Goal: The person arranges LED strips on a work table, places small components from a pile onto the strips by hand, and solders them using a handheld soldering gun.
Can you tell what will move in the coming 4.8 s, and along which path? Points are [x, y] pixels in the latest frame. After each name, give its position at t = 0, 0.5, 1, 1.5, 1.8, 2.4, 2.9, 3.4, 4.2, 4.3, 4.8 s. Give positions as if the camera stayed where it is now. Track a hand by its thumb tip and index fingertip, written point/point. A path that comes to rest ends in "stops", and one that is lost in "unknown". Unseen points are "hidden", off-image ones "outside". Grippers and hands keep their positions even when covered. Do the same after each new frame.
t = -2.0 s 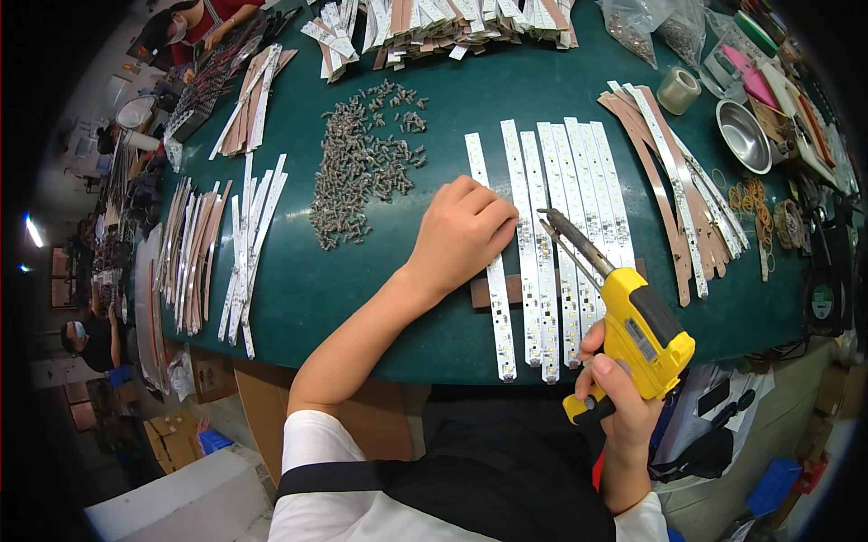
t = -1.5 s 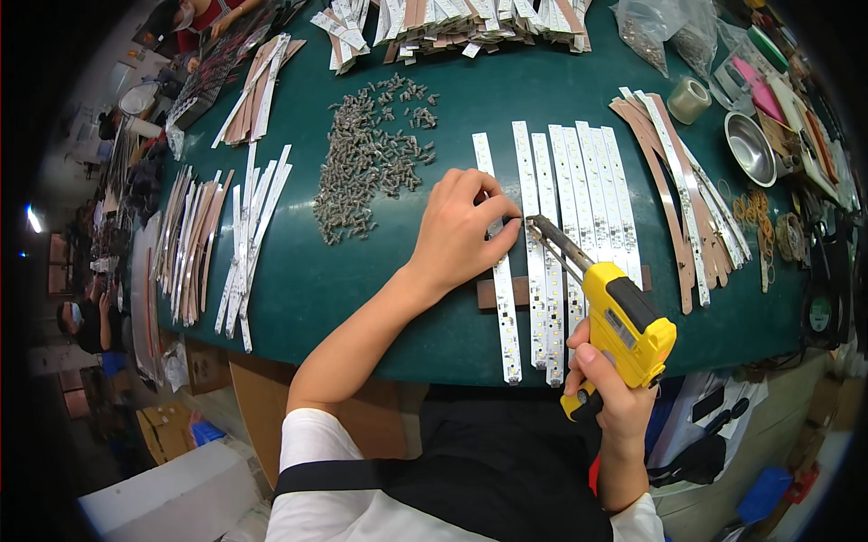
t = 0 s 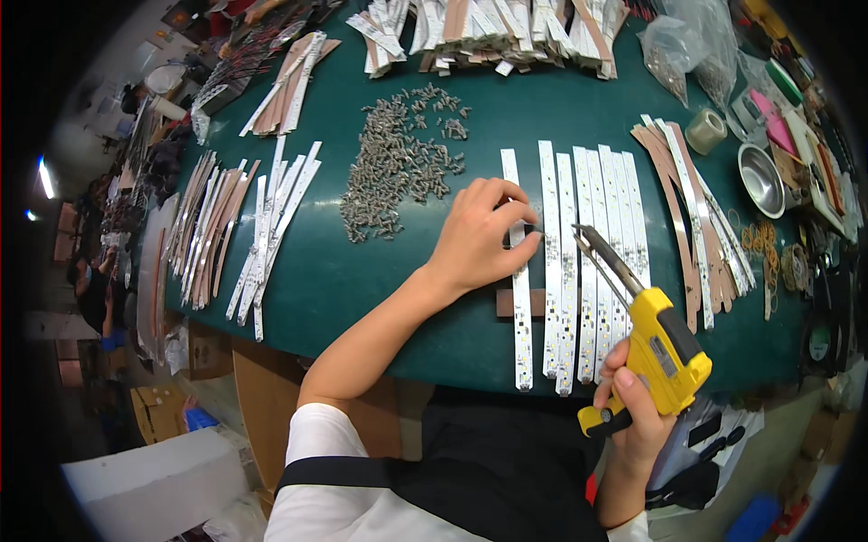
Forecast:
yellow soldering gun: [662, 350] [684, 362] [687, 361] [685, 362] [684, 365] [684, 373] [678, 372] [676, 371] [656, 363] [654, 362] [651, 355]
left hand: [528, 233]/[528, 224] [460, 157]/[460, 148] [433, 150]/[430, 138] [425, 158]/[417, 155] [440, 171]/[442, 168] [557, 240]/[560, 229] [555, 252]/[562, 246] [552, 252]/[559, 247] [550, 254]/[557, 242] stops
right hand: [621, 370]/[639, 321] [646, 381]/[666, 332] [649, 382]/[668, 333] [647, 383]/[667, 335] [647, 386]/[667, 337] [647, 391]/[666, 343] [636, 393]/[659, 344] [631, 394]/[658, 341] [615, 385]/[634, 339] [613, 385]/[630, 339] [610, 383]/[616, 353]

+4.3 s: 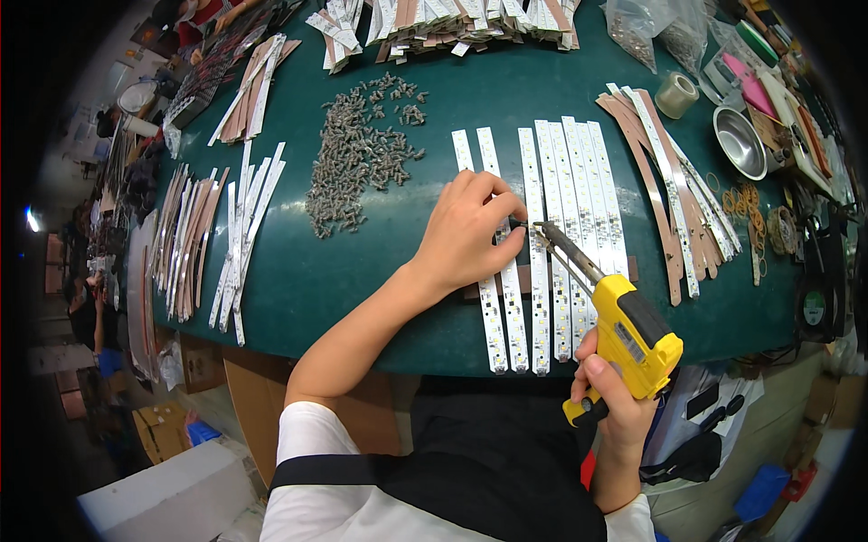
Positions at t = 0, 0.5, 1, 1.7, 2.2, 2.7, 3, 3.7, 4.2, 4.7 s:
yellow soldering gun: [632, 335] [628, 327] [636, 328] [665, 336] [686, 338] [684, 337] [683, 336] [689, 343] [685, 347] [673, 340]
left hand: [514, 230]/[517, 217] [515, 229]/[515, 221] [514, 230]/[515, 219] [483, 203]/[486, 187] [471, 267]/[482, 245] [364, 174]/[361, 165] [347, 168]/[347, 159] [396, 184]/[389, 180] [547, 206]/[551, 197] [536, 216]/[536, 205]
right hand: [589, 361]/[604, 312] [585, 360]/[590, 327] [597, 356]/[606, 310] [624, 362]/[642, 307] [648, 361]/[669, 304] unknown

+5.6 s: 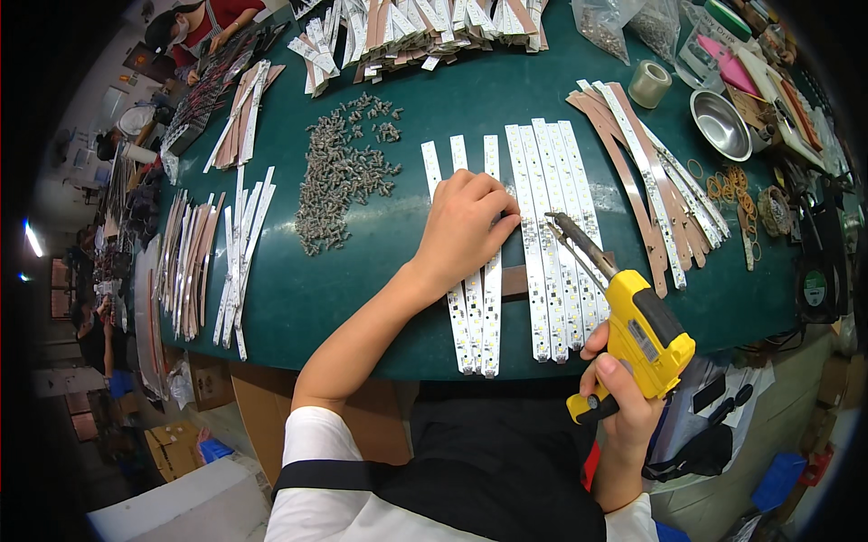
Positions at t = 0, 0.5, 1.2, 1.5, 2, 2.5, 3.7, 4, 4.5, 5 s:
yellow soldering gun: [646, 332] [623, 310] [630, 315] [623, 314] [634, 312] [651, 318] [669, 327] [667, 329] [670, 332] [678, 339]
left hand: [513, 219]/[512, 214] [508, 223]/[510, 213] [510, 225]/[510, 217] [510, 225]/[510, 216] [510, 225]/[510, 216] [511, 226]/[511, 217] [344, 187]/[341, 183] [353, 198]/[349, 187] [390, 189]/[403, 195] [488, 192]/[500, 188]
right hand: [601, 358]/[622, 303] [583, 338]/[592, 296] [587, 342]/[601, 300] [580, 342]/[595, 299] [590, 340]/[605, 296] [611, 343]/[624, 296] [630, 352]/[647, 300] [626, 354]/[647, 301] [629, 355]/[650, 302] [639, 360]/[656, 310]

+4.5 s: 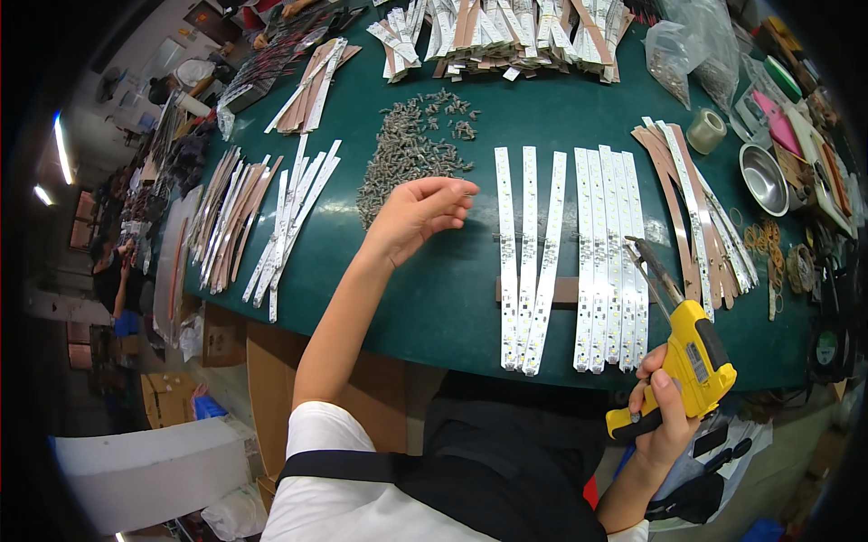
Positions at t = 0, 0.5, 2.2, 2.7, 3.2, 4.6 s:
yellow soldering gun: [697, 358] [703, 365] [694, 360] [692, 358] [674, 341] [678, 342]
white LED strip: [585, 259] [585, 259] [572, 267] stops
left hand: [461, 183]/[471, 191] [554, 203]/[564, 202] [581, 240]/[583, 233] [580, 241]/[585, 237] [577, 241]/[579, 232] [578, 239]/[579, 234]
right hand: [659, 373]/[682, 328] [667, 378]/[686, 336] [654, 376]/[677, 331] [652, 372]/[677, 327] [637, 357]/[650, 321] [639, 360]/[659, 320]

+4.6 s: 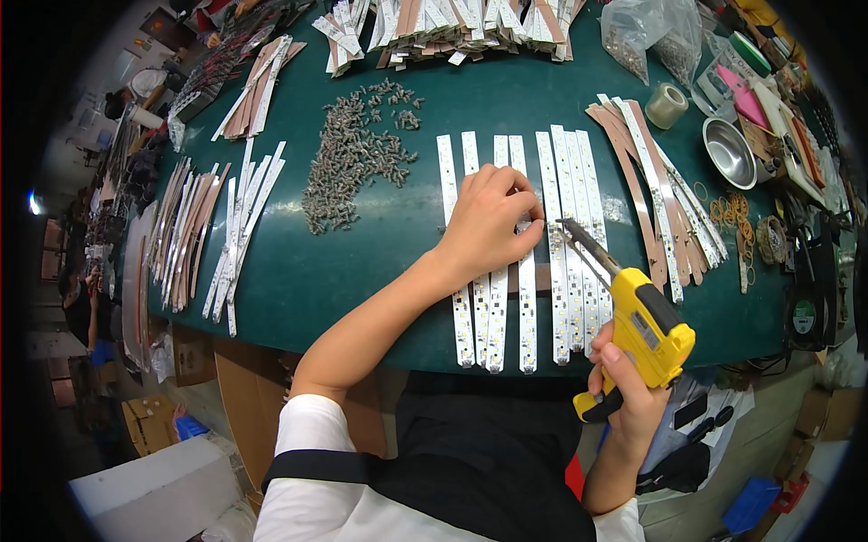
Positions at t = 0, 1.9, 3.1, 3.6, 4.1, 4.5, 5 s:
yellow soldering gun: [647, 327] [681, 344] [652, 311] [649, 309] [656, 308] [692, 330] [688, 334]
left hand: [534, 224]/[534, 219] [550, 212]/[554, 206] [547, 217]/[548, 207] [549, 216]/[548, 208] [550, 216]/[550, 207] [473, 157]/[473, 147] [394, 187]/[385, 184]
right hand: [606, 347]/[624, 304] [643, 360]/[664, 312] [618, 326]/[626, 295] [616, 324]/[619, 300] [621, 326]/[630, 294] [656, 346]/[671, 305] [654, 349]/[670, 305]

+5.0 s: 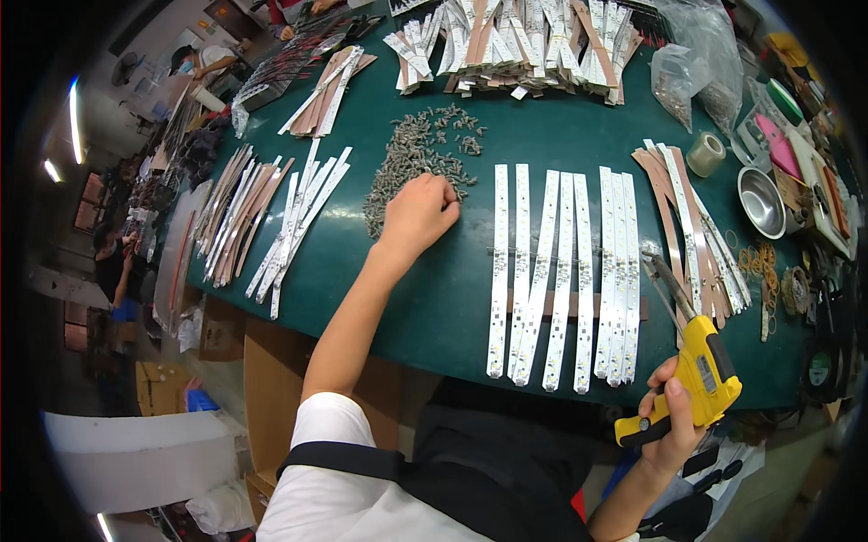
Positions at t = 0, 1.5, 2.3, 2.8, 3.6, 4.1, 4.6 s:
yellow soldering gun: [705, 370] [708, 379] [701, 376] [686, 366] [685, 359] stops
left hand: [453, 206]/[445, 202] [602, 244]/[604, 236] [605, 256]/[607, 250] stops
right hand: [673, 381]/[692, 342] [673, 388]/[694, 351] [666, 387]/[688, 348] [651, 377]/[667, 347] [650, 368]/[661, 340] stops

